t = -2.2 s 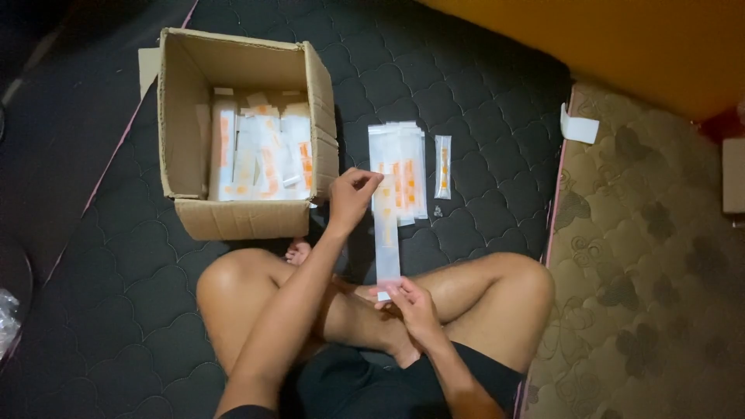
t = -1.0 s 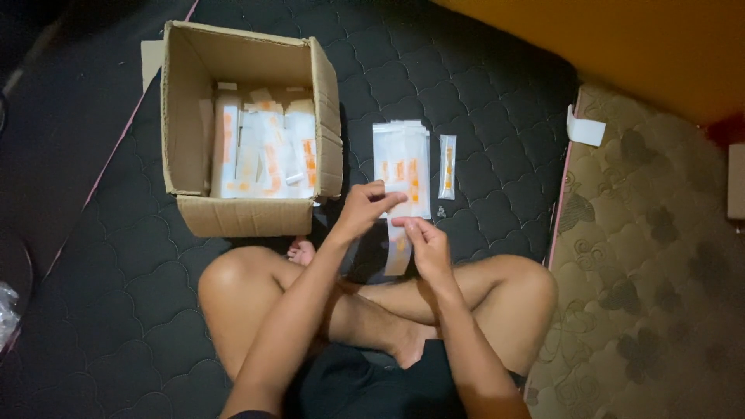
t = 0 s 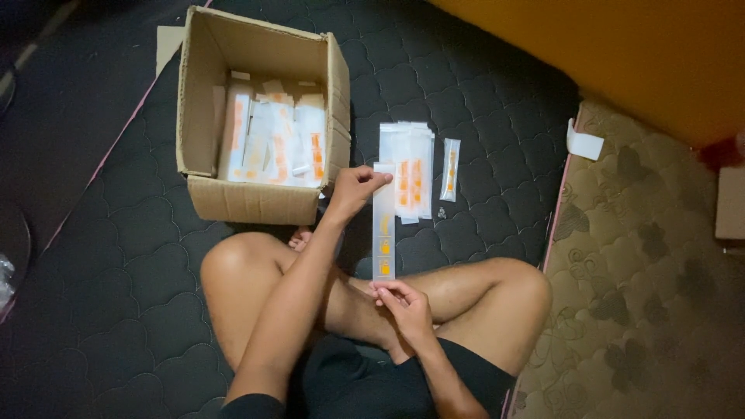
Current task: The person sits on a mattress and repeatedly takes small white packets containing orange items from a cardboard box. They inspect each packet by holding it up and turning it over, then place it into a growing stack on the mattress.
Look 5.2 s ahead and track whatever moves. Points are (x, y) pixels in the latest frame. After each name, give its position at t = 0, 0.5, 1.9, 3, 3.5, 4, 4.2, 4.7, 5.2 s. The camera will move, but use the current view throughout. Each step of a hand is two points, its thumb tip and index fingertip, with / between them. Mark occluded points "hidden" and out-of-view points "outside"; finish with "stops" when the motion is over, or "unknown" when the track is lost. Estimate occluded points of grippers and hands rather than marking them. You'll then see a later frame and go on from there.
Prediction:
translucent white packet with orange print: (383, 223) (383, 225) (399, 176) hidden hidden hidden hidden hidden hidden
translucent white packet with orange print: hidden hidden hidden hidden hidden (281, 116) (299, 135) (378, 189) (393, 227)
left hand: (390, 177)/(383, 187) (387, 179)/(387, 185) (407, 142)/(402, 139) (279, 107)/(278, 110) (276, 145)/(280, 140) (254, 101)/(248, 89) (265, 127)/(278, 105) (384, 199)/(384, 187) (382, 195)/(380, 199)
right hand: (380, 291)/(373, 282) (379, 295)/(373, 285) (410, 213)/(404, 209) (289, 152)/(281, 145) (299, 160)/(305, 147) (280, 134)/(290, 125) (313, 155)/(327, 137) (404, 188)/(400, 192) (390, 210)/(390, 207)

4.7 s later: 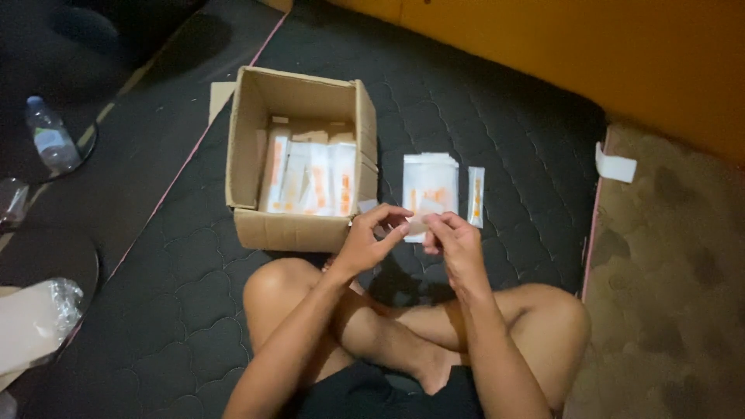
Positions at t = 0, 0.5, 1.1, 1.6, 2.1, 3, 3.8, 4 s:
translucent white packet with orange print: (405, 219) (421, 255) (411, 248) (429, 243) (427, 240) (469, 251) (436, 237) (428, 254)
left hand: (410, 228)/(410, 216) (408, 225)/(407, 228) (365, 222)/(366, 224) (380, 231)/(380, 233) (380, 229)/(379, 231) (416, 275)/(414, 273) (441, 212)/(440, 213) (429, 198)/(427, 201)
right hand: (430, 218)/(426, 221) (417, 239)/(417, 236) (436, 260)/(435, 255) (472, 245)/(471, 244) (472, 245)/(471, 244) (503, 224)/(500, 225) (437, 236)/(435, 236) (427, 255)/(424, 252)

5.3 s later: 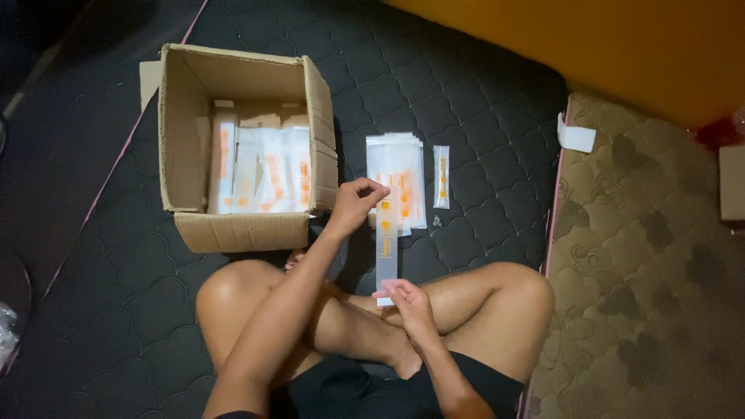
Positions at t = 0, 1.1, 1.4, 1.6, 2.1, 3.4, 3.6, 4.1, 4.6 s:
translucent white packet with orange print: (387, 246) (408, 238) (387, 225) (399, 234) (397, 234) (404, 230) (404, 230) (404, 231) (426, 232)
left hand: (387, 191)/(387, 193) (375, 235)/(374, 232) (360, 232)/(358, 232) (368, 235)/(367, 237) (366, 234)/(364, 233) (348, 225)/(347, 226) (349, 225)/(348, 226) (349, 226)/(349, 229) (367, 244)/(366, 246)
right hand: (388, 287)/(381, 283) (431, 245)/(424, 251) (421, 244)/(390, 236) (383, 239)/(367, 258) (390, 231)/(391, 234) (448, 231)/(450, 231) (447, 230)/(450, 231) (446, 230)/(450, 230) (465, 221)/(470, 218)

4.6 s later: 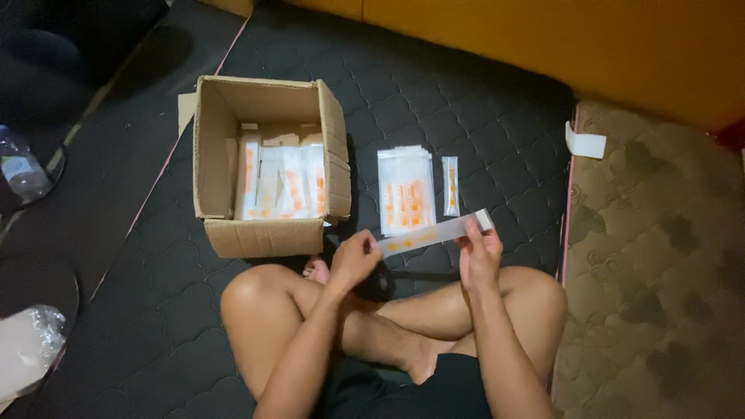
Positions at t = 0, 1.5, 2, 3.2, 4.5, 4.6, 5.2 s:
translucent white packet with orange print: (432, 234) (384, 244) (388, 246) (396, 245) (386, 247) (387, 248) (390, 251)
left hand: (376, 248)/(376, 250) (382, 190)/(377, 199) (382, 192)/(378, 201) (383, 202)/(378, 211) (383, 195)/(385, 200) (386, 196)/(387, 201) (389, 201)/(391, 207)
right hand: (468, 221)/(473, 218) (392, 291)/(391, 285) (399, 291)/(399, 284) (414, 288)/(411, 287) (389, 268)/(386, 263) (390, 284)/(387, 276) (396, 300)/(390, 296)

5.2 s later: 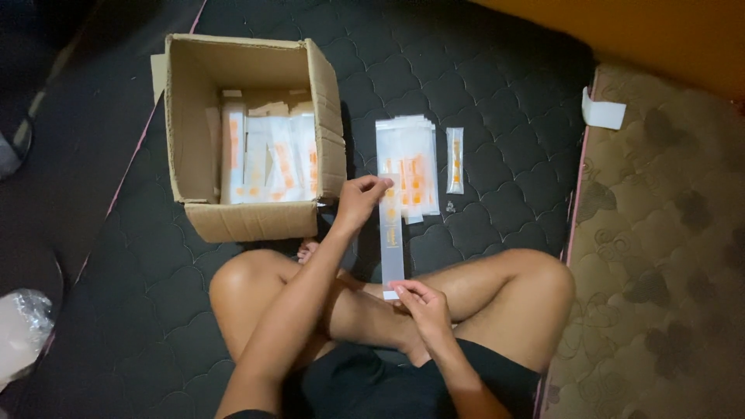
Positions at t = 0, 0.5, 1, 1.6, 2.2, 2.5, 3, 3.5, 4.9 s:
translucent white packet with orange print: (391, 236) (391, 237) (391, 237) (429, 229) (422, 253) (422, 237) (411, 228) (412, 227) (401, 228)
left hand: (390, 182)/(392, 188) (390, 182)/(393, 188) (390, 184)/(394, 186) (374, 199)/(375, 204) (376, 242)/(372, 247) (363, 233)/(357, 237) (352, 226)/(351, 226) (353, 225)/(352, 226) (408, 190)/(404, 208)
right hand: (397, 288)/(390, 283) (396, 291)/(391, 283) (395, 289)/(389, 284) (468, 257)/(489, 243) (392, 247)/(398, 244) (438, 242)/(438, 232) (452, 230)/(453, 228) (454, 229)/(454, 227) (405, 208)/(404, 201)

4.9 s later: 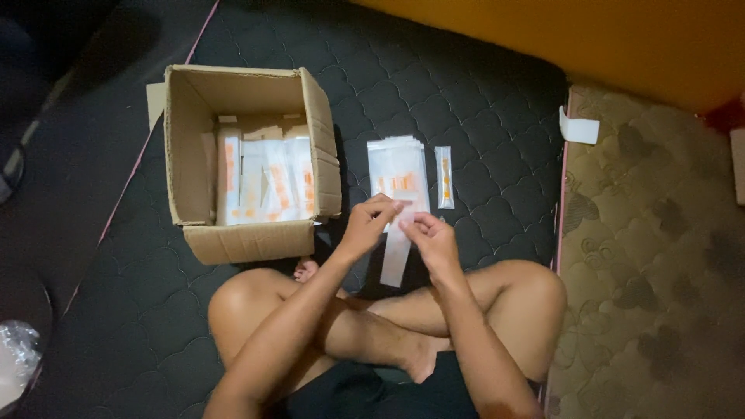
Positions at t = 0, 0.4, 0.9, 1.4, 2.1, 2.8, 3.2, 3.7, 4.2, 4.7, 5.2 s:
translucent white packet with orange print: (398, 242) (384, 237) (388, 244) (389, 260) (410, 277) (443, 258) (407, 231) (395, 232) (396, 228) (406, 233) (417, 235)
left hand: (404, 205)/(401, 222) (374, 190)/(376, 210) (378, 196)/(384, 211) (377, 212)/(387, 212) (405, 219)/(409, 222) (386, 258)/(380, 260) (352, 240)/(348, 244) (346, 239)/(344, 241) (348, 236)/(346, 239) (359, 262)/(359, 256) (413, 218)/(406, 210)
right hand: (401, 222)/(400, 216) (389, 282)/(385, 279) (396, 299)/(389, 296) (396, 317)/(389, 319) (416, 331)/(406, 335) (394, 254)/(395, 254) (422, 234)/(425, 239) (453, 233)/(453, 230) (455, 229)/(455, 226) (462, 215)/(462, 213) (418, 214)/(414, 207)

